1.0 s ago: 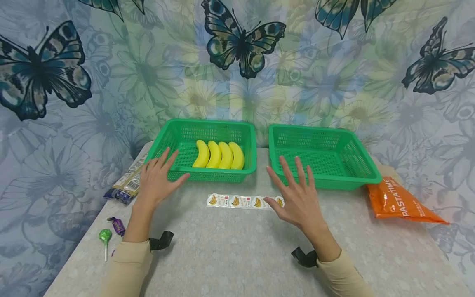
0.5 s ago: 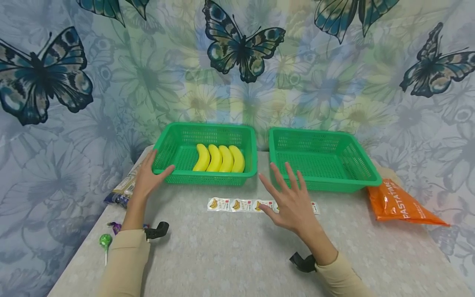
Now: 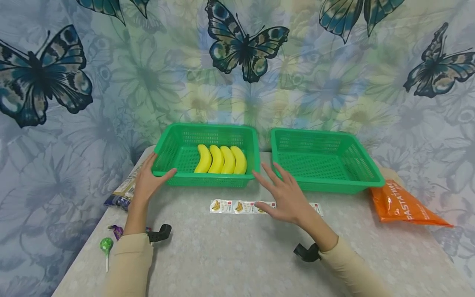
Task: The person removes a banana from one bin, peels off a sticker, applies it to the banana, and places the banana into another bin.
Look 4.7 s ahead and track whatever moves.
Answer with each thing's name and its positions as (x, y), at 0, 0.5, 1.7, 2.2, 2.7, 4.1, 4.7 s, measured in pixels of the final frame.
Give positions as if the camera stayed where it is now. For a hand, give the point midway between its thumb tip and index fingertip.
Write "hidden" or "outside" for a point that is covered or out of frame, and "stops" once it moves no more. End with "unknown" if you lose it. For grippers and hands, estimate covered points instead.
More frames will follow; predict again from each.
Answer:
yellow banana: (205, 158) (205, 158) (205, 158) (205, 158) (202, 160) (206, 150) (217, 150)
right hand: (248, 188) (230, 164) (193, 140) (195, 145) (193, 154) (200, 148) (214, 146)

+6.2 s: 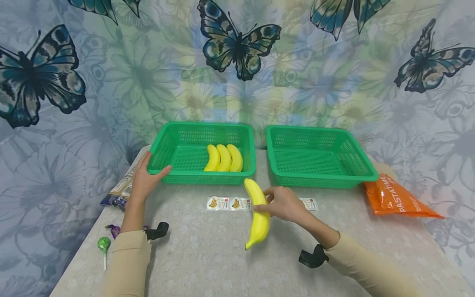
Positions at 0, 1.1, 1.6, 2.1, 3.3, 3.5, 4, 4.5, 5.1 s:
yellow banana: (260, 214) (274, 243) (274, 244) stops
right hand: (252, 202) (265, 230) (266, 231) (266, 229) (266, 230) (266, 230) (266, 230) (266, 228) (245, 206)

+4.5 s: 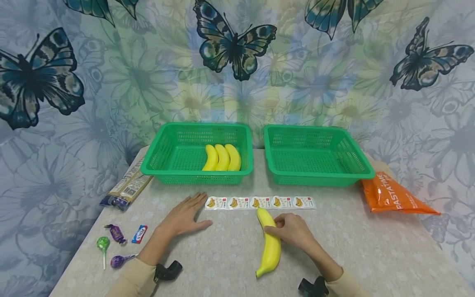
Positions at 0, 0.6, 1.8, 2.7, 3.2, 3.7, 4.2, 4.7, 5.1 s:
white sticker with banana picture: (216, 202) (216, 202) (216, 202) (215, 205) (216, 205) (223, 204) (236, 204) (240, 202) (243, 203)
left hand: (203, 208) (203, 208) (203, 209) (203, 209) (203, 209) (203, 208) (203, 206) (233, 215) (252, 225)
right hand: (264, 226) (242, 204) (205, 202) (205, 200) (209, 201) (215, 200) (225, 197) (232, 194) (236, 196)

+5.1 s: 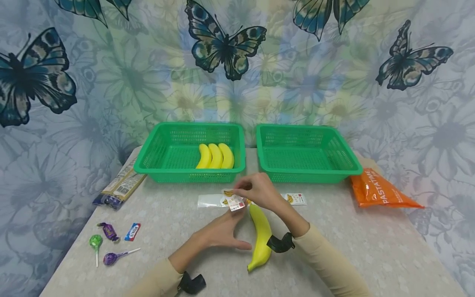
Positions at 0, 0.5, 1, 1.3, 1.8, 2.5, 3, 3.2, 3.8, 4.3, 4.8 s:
white sticker with banana picture: (235, 200) (242, 207) (256, 213) (259, 222) (262, 231) stops
left hand: (244, 222) (253, 226) (255, 229) (254, 228) (252, 227) (252, 224) (252, 221) unknown
right hand: (227, 192) (236, 199) (251, 204) (255, 215) (258, 223) stops

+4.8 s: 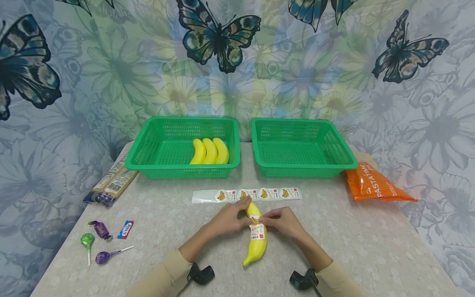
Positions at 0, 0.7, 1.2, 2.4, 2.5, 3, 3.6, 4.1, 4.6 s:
yellow banana: (258, 234) (257, 234) (258, 233) (261, 234) (261, 233) (262, 235) (263, 234) (276, 221) (295, 198)
white sticker with banana picture: (257, 228) (255, 228) (257, 227) (259, 229) (260, 228) (261, 230) (261, 229) (275, 217) (294, 193)
left hand: (246, 209) (246, 208) (247, 210) (253, 177) (255, 170) (260, 147) stops
right hand: (253, 219) (253, 219) (253, 219) (255, 224) (255, 224) (254, 226) (254, 225) (268, 213) (287, 188)

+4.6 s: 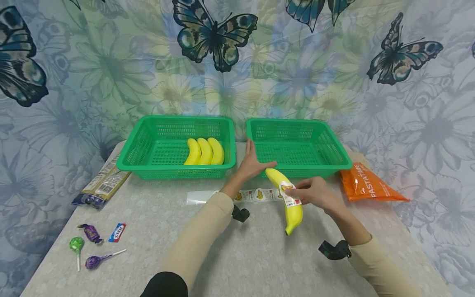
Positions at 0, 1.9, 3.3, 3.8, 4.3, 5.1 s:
yellow banana: (292, 199) (315, 150) (315, 154) stops
white sticker with banana picture: (290, 195) (314, 149) (315, 153) stops
left hand: (257, 150) (257, 153) (257, 152) (257, 152) (253, 161) (175, 157)
right hand: (283, 189) (309, 147) (312, 149) (308, 151) (293, 150) (278, 157)

